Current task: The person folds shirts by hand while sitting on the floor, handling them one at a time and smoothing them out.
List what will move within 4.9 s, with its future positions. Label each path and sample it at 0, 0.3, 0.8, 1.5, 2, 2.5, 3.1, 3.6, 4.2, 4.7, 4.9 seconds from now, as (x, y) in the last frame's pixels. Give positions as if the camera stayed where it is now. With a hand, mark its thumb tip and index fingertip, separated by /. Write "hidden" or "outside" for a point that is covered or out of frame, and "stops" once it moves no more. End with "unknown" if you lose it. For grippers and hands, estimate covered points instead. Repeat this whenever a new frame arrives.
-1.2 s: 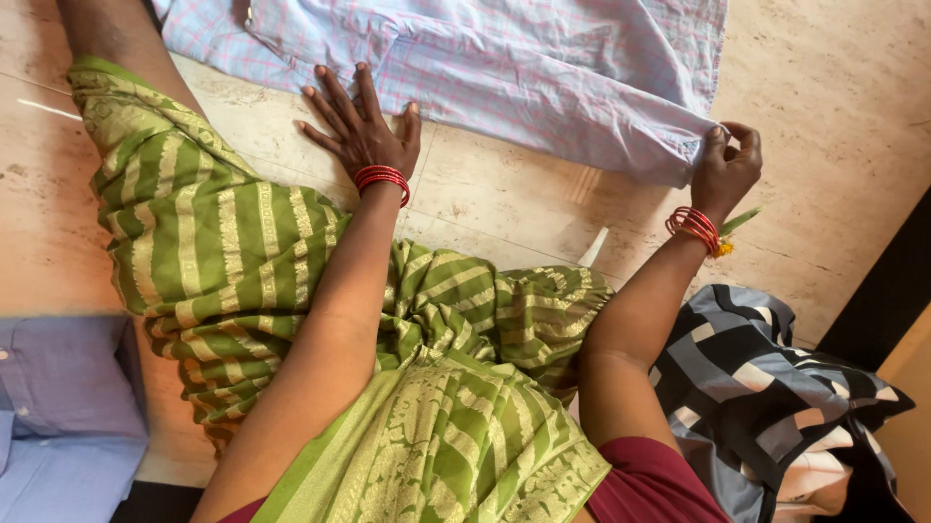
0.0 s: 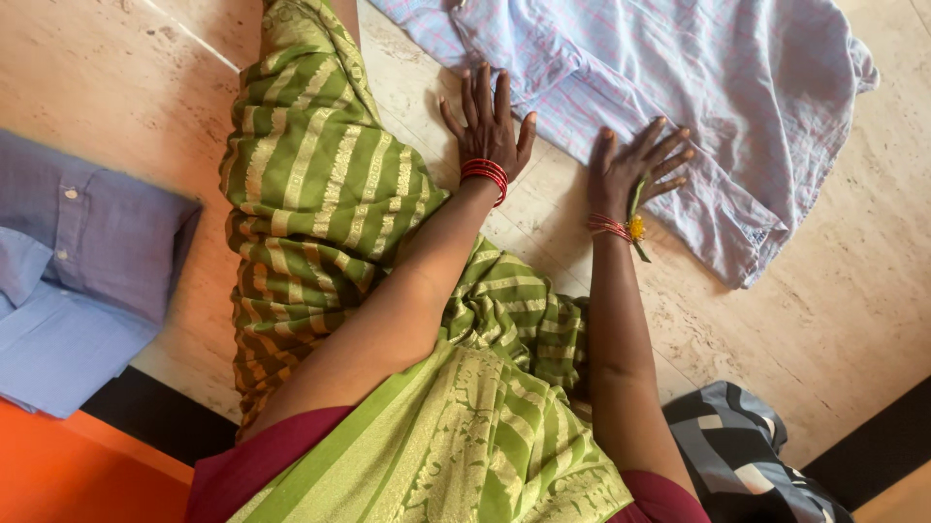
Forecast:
light blue checked shirt: (662, 94) (652, 101) (620, 96) (584, 74) (585, 76) (583, 82) (587, 60) (583, 81) (571, 87) (565, 113) (567, 110)
left hand: (530, 114)/(501, 72) (525, 114)/(496, 66) (476, 125)/(442, 54) (465, 51)/(450, 40) (455, 26)/outside (496, 100)/(484, 25) (492, 108)/(485, 31) (484, 112)/(479, 37) (483, 120)/(488, 48) (476, 120)/(487, 73) (469, 119)/(480, 71)
right hand: (605, 131)/(663, 120) (615, 156)/(674, 145) (606, 179)/(646, 183) (576, 176)/(626, 183) (577, 175)/(626, 182) (575, 174)/(626, 183) (636, 93)/(694, 76) outside (547, 129)/(520, 115) (756, 87)/(800, 92) (811, 139)/(862, 136)

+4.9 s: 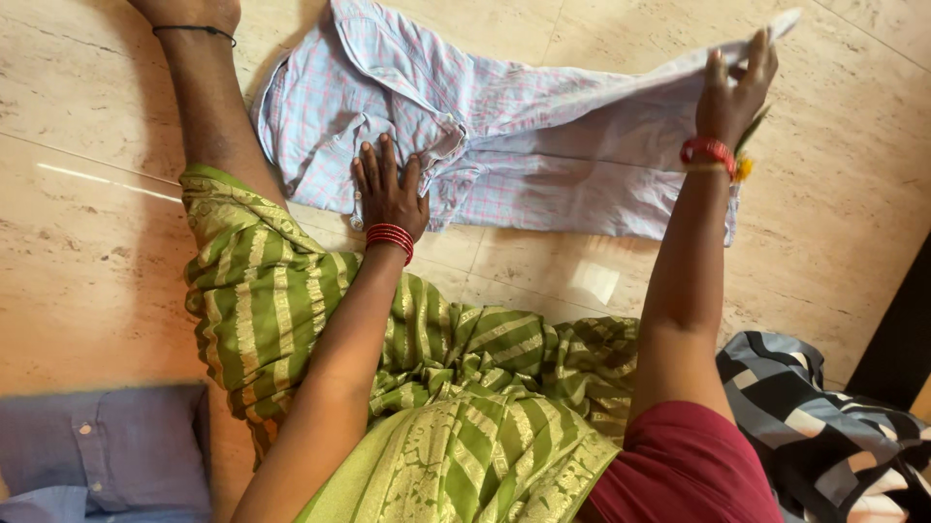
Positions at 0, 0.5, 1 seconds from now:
right hand: (718, 54)/(761, 28) (604, 161)/(652, 143) (560, 181)/(601, 162)

